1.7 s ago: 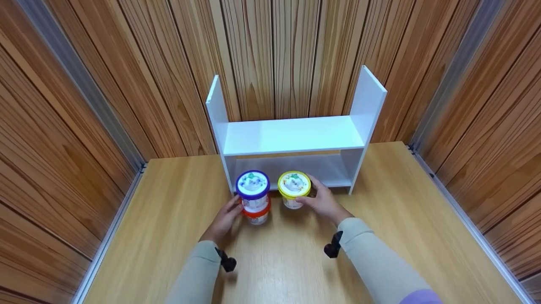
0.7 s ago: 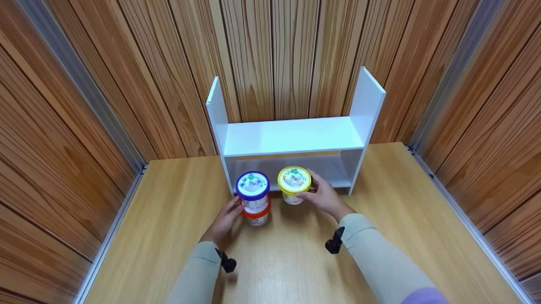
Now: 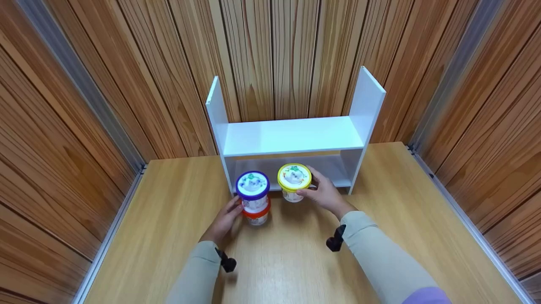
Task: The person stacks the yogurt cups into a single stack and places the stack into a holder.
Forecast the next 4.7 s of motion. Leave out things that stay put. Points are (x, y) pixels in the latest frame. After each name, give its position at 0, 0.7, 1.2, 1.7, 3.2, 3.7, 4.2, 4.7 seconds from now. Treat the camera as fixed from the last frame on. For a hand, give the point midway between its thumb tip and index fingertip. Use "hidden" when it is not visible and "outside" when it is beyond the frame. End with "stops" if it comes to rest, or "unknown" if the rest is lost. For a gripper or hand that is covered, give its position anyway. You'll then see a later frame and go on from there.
yogurt cup with yellow lid: (294, 182) (294, 180) (293, 177) (292, 176) (289, 171) (286, 172) (282, 170) (282, 167)
right hand: (304, 179) (304, 176) (304, 173) (302, 172) (298, 166) (295, 167) (292, 165) (292, 161)

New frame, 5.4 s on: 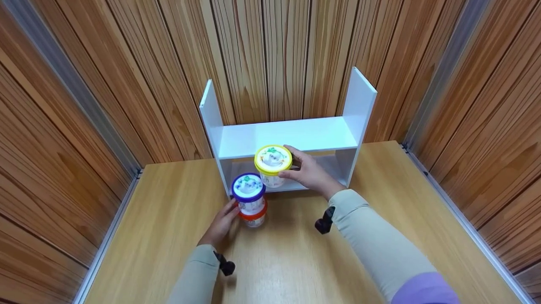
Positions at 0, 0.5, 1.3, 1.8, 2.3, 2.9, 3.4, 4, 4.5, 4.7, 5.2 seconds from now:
yogurt cup with yellow lid: (273, 165) (267, 166) (259, 166) (255, 167) (251, 169) (249, 170) stops
right hand: (283, 160) (277, 160) (270, 160) (265, 160) (261, 162) (258, 163) stops

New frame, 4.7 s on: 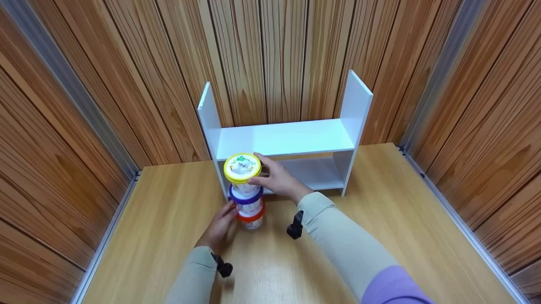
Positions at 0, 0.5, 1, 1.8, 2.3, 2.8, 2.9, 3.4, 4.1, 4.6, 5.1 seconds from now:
left hand: (243, 203) (243, 203) (242, 205) (246, 210) (246, 209) (248, 206) (248, 205) (247, 204) (248, 201) (253, 201) (255, 204)
right hand: (254, 166) (254, 166) (257, 164) (273, 158) (292, 158) (304, 155) stops

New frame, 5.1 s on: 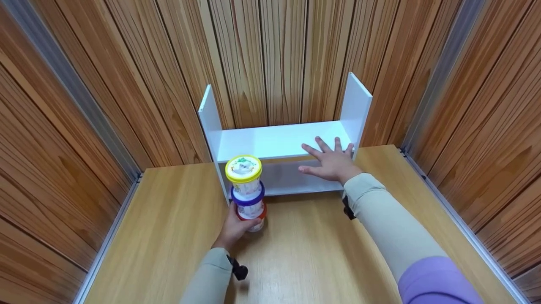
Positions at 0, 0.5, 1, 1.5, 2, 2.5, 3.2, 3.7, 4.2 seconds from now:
yogurt cup with yellow lid: (244, 176) (245, 174) (246, 173) (247, 171) (245, 168) (242, 164) (243, 162) (241, 157) (241, 153)
yogurt cup with blue lid: (249, 203) (249, 202) (249, 201) (249, 200) (247, 197) (246, 195) (246, 192) (246, 188) (245, 185)
yogurt cup with red lid: (252, 221) (251, 221) (251, 221) (251, 220) (250, 217) (250, 213) (250, 211) (250, 207) (251, 204)
left hand: (256, 206) (256, 205) (256, 204) (256, 203) (255, 201) (255, 198) (255, 195) (255, 192) (254, 188)

